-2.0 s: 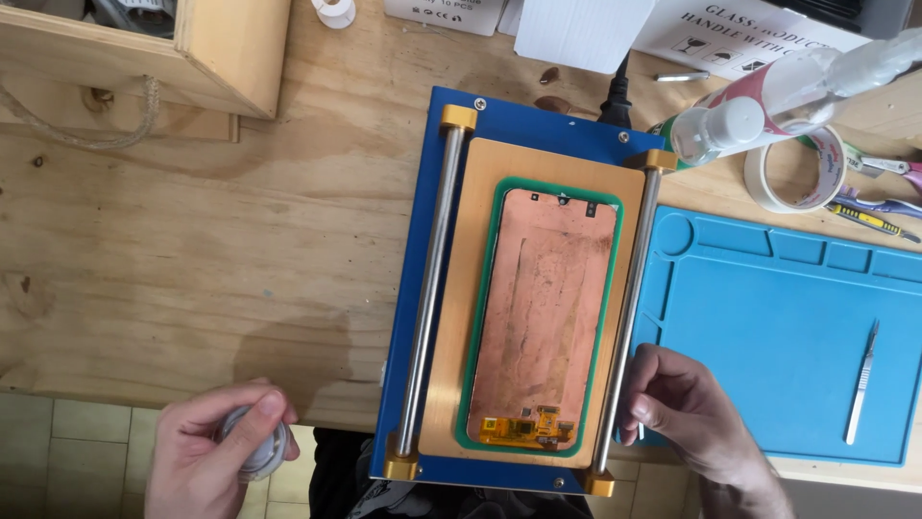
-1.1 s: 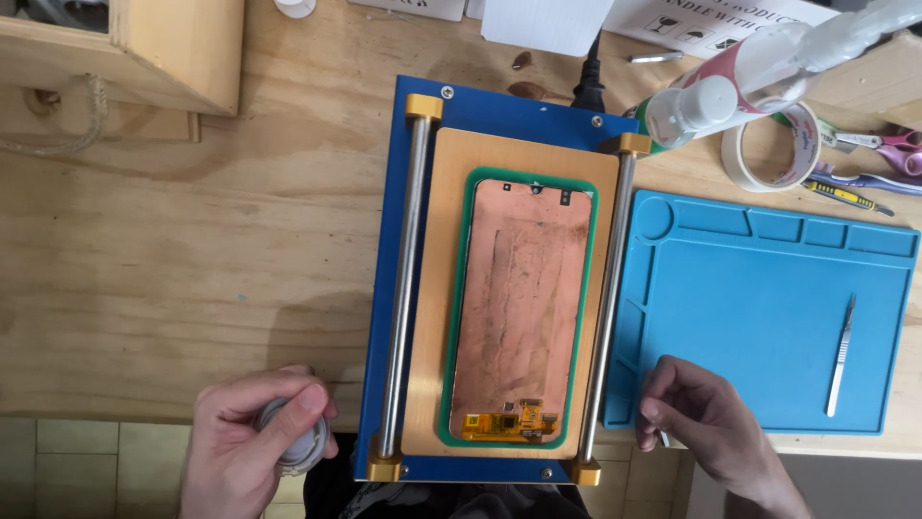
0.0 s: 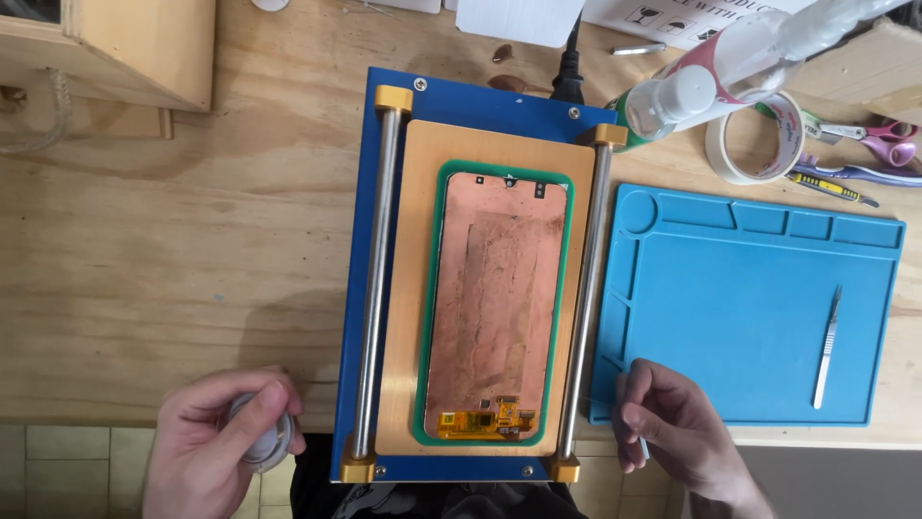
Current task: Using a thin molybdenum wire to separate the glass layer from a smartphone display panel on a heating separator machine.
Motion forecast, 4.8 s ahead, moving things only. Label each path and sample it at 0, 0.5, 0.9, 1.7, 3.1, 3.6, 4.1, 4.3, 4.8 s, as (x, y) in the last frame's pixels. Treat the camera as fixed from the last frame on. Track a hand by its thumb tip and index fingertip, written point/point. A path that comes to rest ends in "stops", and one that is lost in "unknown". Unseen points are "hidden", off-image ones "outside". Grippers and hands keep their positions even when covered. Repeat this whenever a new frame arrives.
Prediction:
white wire spool: (261, 432) (279, 437) (223, 476) (266, 425) (217, 464) (270, 448) (231, 501) outside (219, 473)
thin metal wire handle: (643, 445) (655, 437) (611, 421) (641, 455) (623, 435) (649, 446) (624, 417) (607, 416) (619, 445)
left hand: (274, 393)/(290, 402) (307, 394)/(319, 412) (241, 432)/(262, 445) (288, 387)/(302, 403) (232, 423)/(253, 438) (301, 413)/(317, 430) (249, 461)/(272, 476) (224, 477)/(248, 504) (250, 438)/(261, 469)
right hand: (627, 409)/(637, 420) (637, 400)/(645, 418) (603, 391)/(608, 397) (626, 416)/(636, 430) (612, 405)/(621, 415) (633, 410)/(643, 422) (610, 392)/(619, 397) (593, 393)/(598, 394) (603, 414)/(615, 423)

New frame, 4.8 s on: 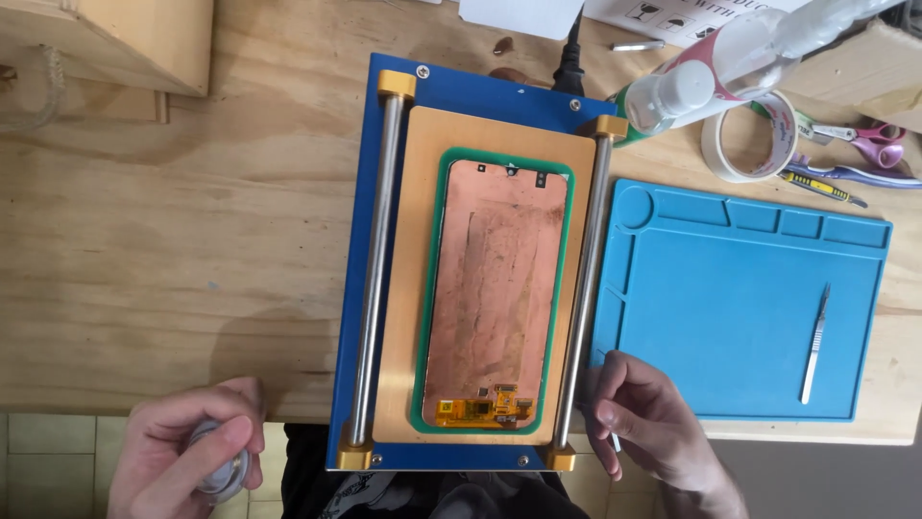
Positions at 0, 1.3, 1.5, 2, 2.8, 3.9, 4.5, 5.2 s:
white wire spool: (216, 461) (208, 513) (201, 512) (221, 457) (236, 483) (239, 441) (217, 516) (160, 487)
thin metal wire handle: (615, 438) (617, 408) (611, 412) (630, 444) (637, 423) (646, 457) (636, 424) (621, 443)
left hand: (247, 426)/(258, 458) (234, 474)/(257, 491) (226, 478)/(249, 500) (236, 423)/(264, 439) (261, 444)/(282, 467) (264, 402)/(288, 427) (245, 468)/(266, 501) (181, 443)/(201, 470)
right hand: (600, 407)/(611, 416) (607, 383)/(613, 388) (601, 387)/(608, 393) (615, 416)/(622, 425) (626, 396)/(631, 407) (628, 424)/(640, 436) (619, 396)/(625, 409) (599, 415)/(608, 423)

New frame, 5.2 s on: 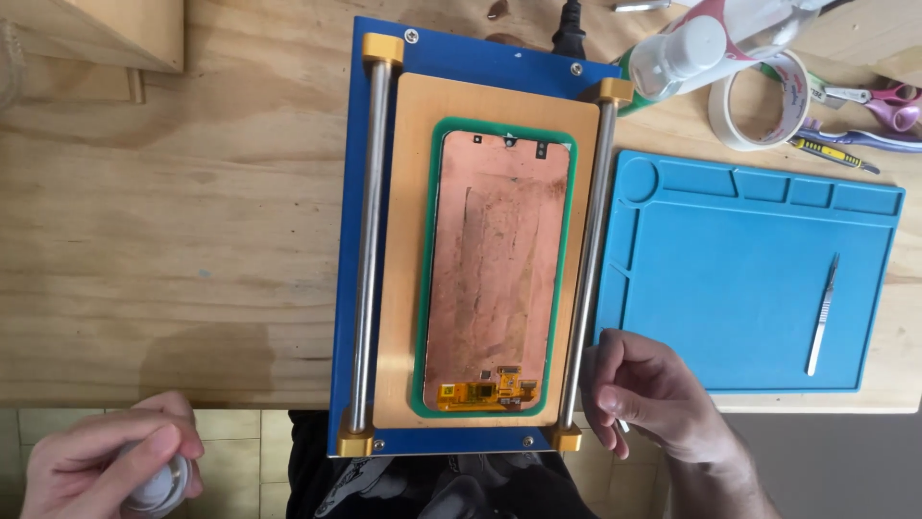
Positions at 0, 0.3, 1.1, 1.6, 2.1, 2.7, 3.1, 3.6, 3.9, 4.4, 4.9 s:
white wire spool: (154, 480) (191, 447) (218, 400) (225, 388) (216, 408) (137, 380) (148, 407) (154, 388) (156, 390) (137, 403) (173, 399)
thin metal wire handle: (622, 422) (637, 440) hidden hidden outside (492, 510) outside outside outside (462, 518) outside
left hand: (173, 435)/(196, 461) (210, 409)/(237, 429) (247, 360)/(263, 381) (248, 361)/(262, 361) (241, 380)/(257, 380) (160, 345)/(184, 350) (171, 368)/(198, 372) (178, 353)/(199, 361) (181, 357)/(203, 368) (164, 364)/(192, 366) (206, 371)/(229, 372)
right hand: (600, 394)/(609, 403) (615, 411)/(622, 418) outside outside outside (488, 515)/outside outside outside outside outside outside

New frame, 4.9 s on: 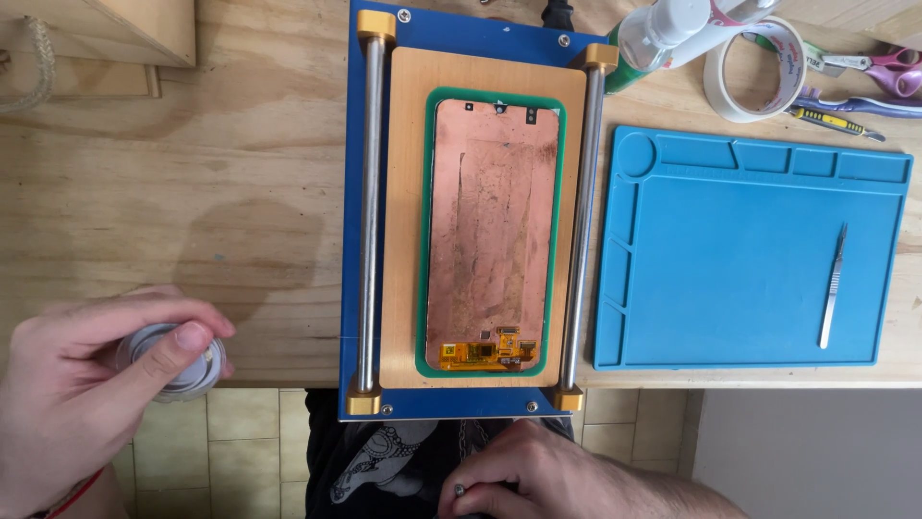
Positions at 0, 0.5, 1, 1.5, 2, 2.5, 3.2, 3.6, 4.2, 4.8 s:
white wire spool: (173, 360) (130, 343) (103, 340) (130, 349) (90, 326) (105, 345) (89, 310) (116, 353) (82, 311) (96, 348)
thin metal wire handle: (460, 490) (478, 457) (484, 445) (471, 462) (490, 429) (477, 454) (482, 430) (464, 462) (476, 434) (459, 453)
left hand: (203, 334)/(227, 338) (156, 309)/(178, 323) (113, 298)/(137, 306) (157, 315)/(183, 331) (108, 285)/(129, 290) (123, 309)/(151, 316) (101, 268)/(125, 277) (136, 317)/(163, 323) (91, 266)/(117, 274) (113, 306)/(141, 307)
right hand: (448, 503)/(443, 518) (468, 463)/(452, 487) (475, 451)/(464, 484) (461, 466)/(459, 498) (482, 444)/(466, 473) (465, 462)/(465, 493) (476, 442)/(460, 475) (452, 471)/(449, 502) (465, 454)/(450, 474) (447, 469)/(442, 495)

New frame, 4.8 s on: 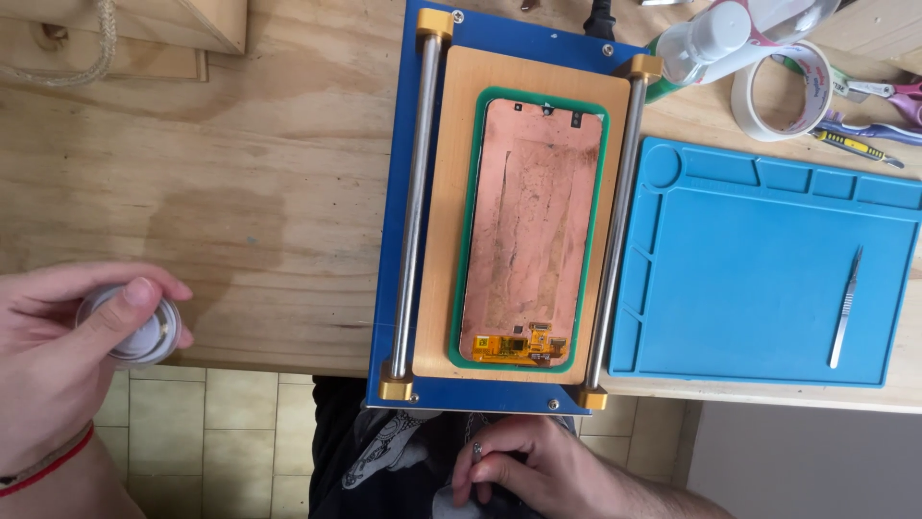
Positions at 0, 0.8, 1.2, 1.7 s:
white wire spool: (131, 326) (106, 311) (127, 312) (141, 327)
thin metal wire handle: (477, 451) (486, 430) (475, 442) (463, 463)
left hand: (150, 286)/(175, 289) (119, 269)/(142, 275) (147, 262)/(167, 274) (164, 283)/(186, 294)
right hand: (466, 466)/(458, 492) (474, 448)/(462, 480) (466, 459)/(453, 482) (446, 477)/(451, 506)

